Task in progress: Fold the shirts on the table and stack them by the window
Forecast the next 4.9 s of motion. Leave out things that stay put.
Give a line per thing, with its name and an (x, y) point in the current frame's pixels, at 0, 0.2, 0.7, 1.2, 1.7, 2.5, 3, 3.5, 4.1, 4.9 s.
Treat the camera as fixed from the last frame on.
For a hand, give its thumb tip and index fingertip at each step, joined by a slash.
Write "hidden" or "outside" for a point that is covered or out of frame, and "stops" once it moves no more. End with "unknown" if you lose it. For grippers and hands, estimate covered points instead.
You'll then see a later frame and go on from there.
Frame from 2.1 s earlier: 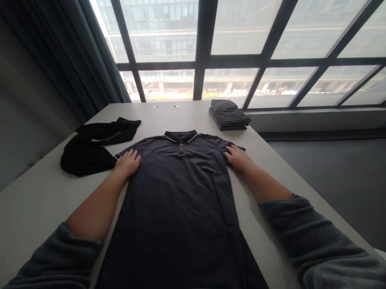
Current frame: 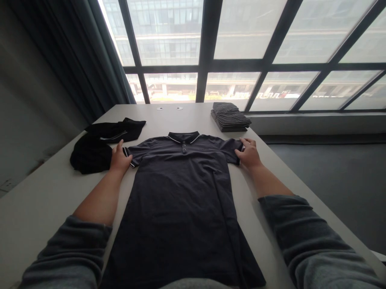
left hand: (132, 154)/(122, 140) (132, 155)/(127, 146) (131, 154)/(126, 147) (129, 152)/(131, 150) (133, 152)/(131, 149) (113, 282)/(114, 265) (114, 288)/(114, 268) outside/(116, 284) outside (121, 273)/(126, 267)
right hand: (237, 149)/(240, 139) (236, 151)/(236, 142) (236, 149)/(240, 141) (233, 152)/(232, 147) (233, 152)/(234, 144) (252, 271)/(243, 254) (253, 266)/(244, 256) (251, 274)/(227, 261) (292, 259)/(284, 255) (274, 266)/(257, 256)

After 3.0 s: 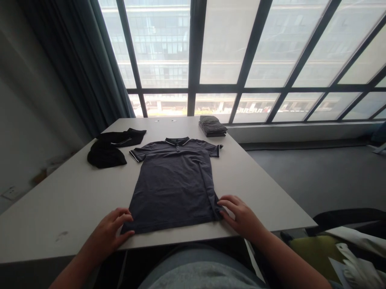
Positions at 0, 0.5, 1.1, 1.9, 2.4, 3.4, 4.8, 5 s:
left hand: (133, 229)/(131, 221) (131, 233)/(134, 229) (126, 229)/(127, 232) (140, 213)/(141, 216) (166, 209)/(169, 195) (185, 172)/(184, 164) (182, 211)/(189, 194) (179, 230)/(188, 207)
right hand: (223, 211)/(217, 207) (222, 218)/(207, 213) (244, 203)/(240, 203) (233, 207)/(224, 204) (202, 208)/(201, 191) (191, 164)/(185, 158) (179, 157)/(176, 151) (178, 161)/(176, 151)

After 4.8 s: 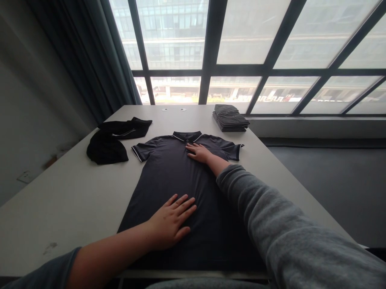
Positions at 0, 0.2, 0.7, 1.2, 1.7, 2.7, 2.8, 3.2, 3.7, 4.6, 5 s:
left hand: (190, 230)/(199, 207) (186, 258)/(198, 227) (186, 205)/(191, 201) (198, 167)/(197, 157) (188, 151)/(191, 148) (187, 155)/(191, 148) (188, 155)/(191, 148) (188, 155)/(191, 148) (188, 155)/(191, 148) (183, 155)/(182, 148) unknown
right hand: (188, 155)/(185, 147) (186, 160)/(185, 147) (189, 150)/(185, 146) (193, 145)/(188, 142) (191, 147)/(187, 146) (201, 181)/(198, 168) (205, 186)/(202, 171) (214, 202)/(209, 184) (202, 201)/(193, 183) (186, 154)/(190, 146) (189, 153)/(190, 150)

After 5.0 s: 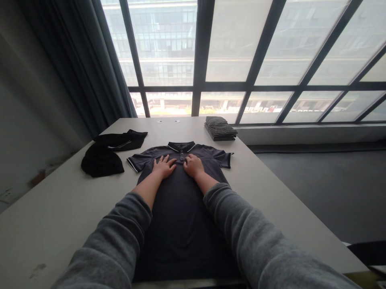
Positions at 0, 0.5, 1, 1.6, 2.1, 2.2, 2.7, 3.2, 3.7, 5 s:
dark gray polo shirt with white trim: (181, 193) (180, 191) (182, 184) (181, 191) stops
right hand: (184, 162)/(185, 159) (182, 162)/(185, 155) (182, 158)/(185, 152) (185, 170)/(186, 161) (237, 243)/(224, 220) (236, 245)/(224, 221) (228, 224)/(222, 220) (172, 169)/(174, 159) (171, 167)/(173, 158) (156, 172)/(162, 162)

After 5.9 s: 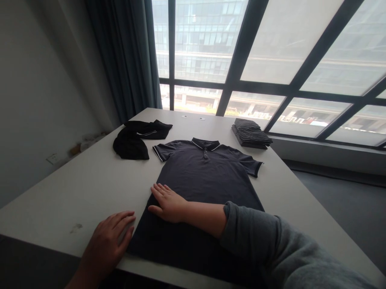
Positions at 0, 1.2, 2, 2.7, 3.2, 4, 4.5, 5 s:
left hand: (132, 227)/(136, 219) (112, 218)/(119, 210) (118, 219)/(123, 212) (119, 218)/(124, 212) stops
right hand: (147, 212)/(150, 188) (140, 243)/(130, 238) (191, 162)/(184, 171) (162, 233)/(151, 250) (212, 158)/(204, 168) (189, 256)/(177, 278) (195, 195)/(190, 195) (194, 214)/(186, 217)

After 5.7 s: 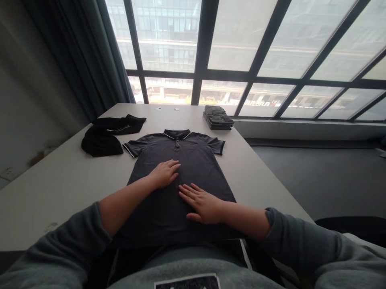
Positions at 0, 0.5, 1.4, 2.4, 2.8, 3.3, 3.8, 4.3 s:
left hand: (177, 174)/(181, 166) (189, 178)/(193, 168) (184, 240)/(201, 227) (197, 138)/(194, 134) (199, 137)/(197, 133) (203, 140)/(200, 135) (211, 143)/(209, 139) (208, 145)/(205, 140)
right hand: (186, 219)/(177, 194) (192, 184)/(183, 179) (190, 162)/(188, 153) (210, 146)/(214, 139) (214, 145)/(219, 142) (219, 144)/(223, 141) (218, 144)/(220, 138) (223, 145)/(228, 142)

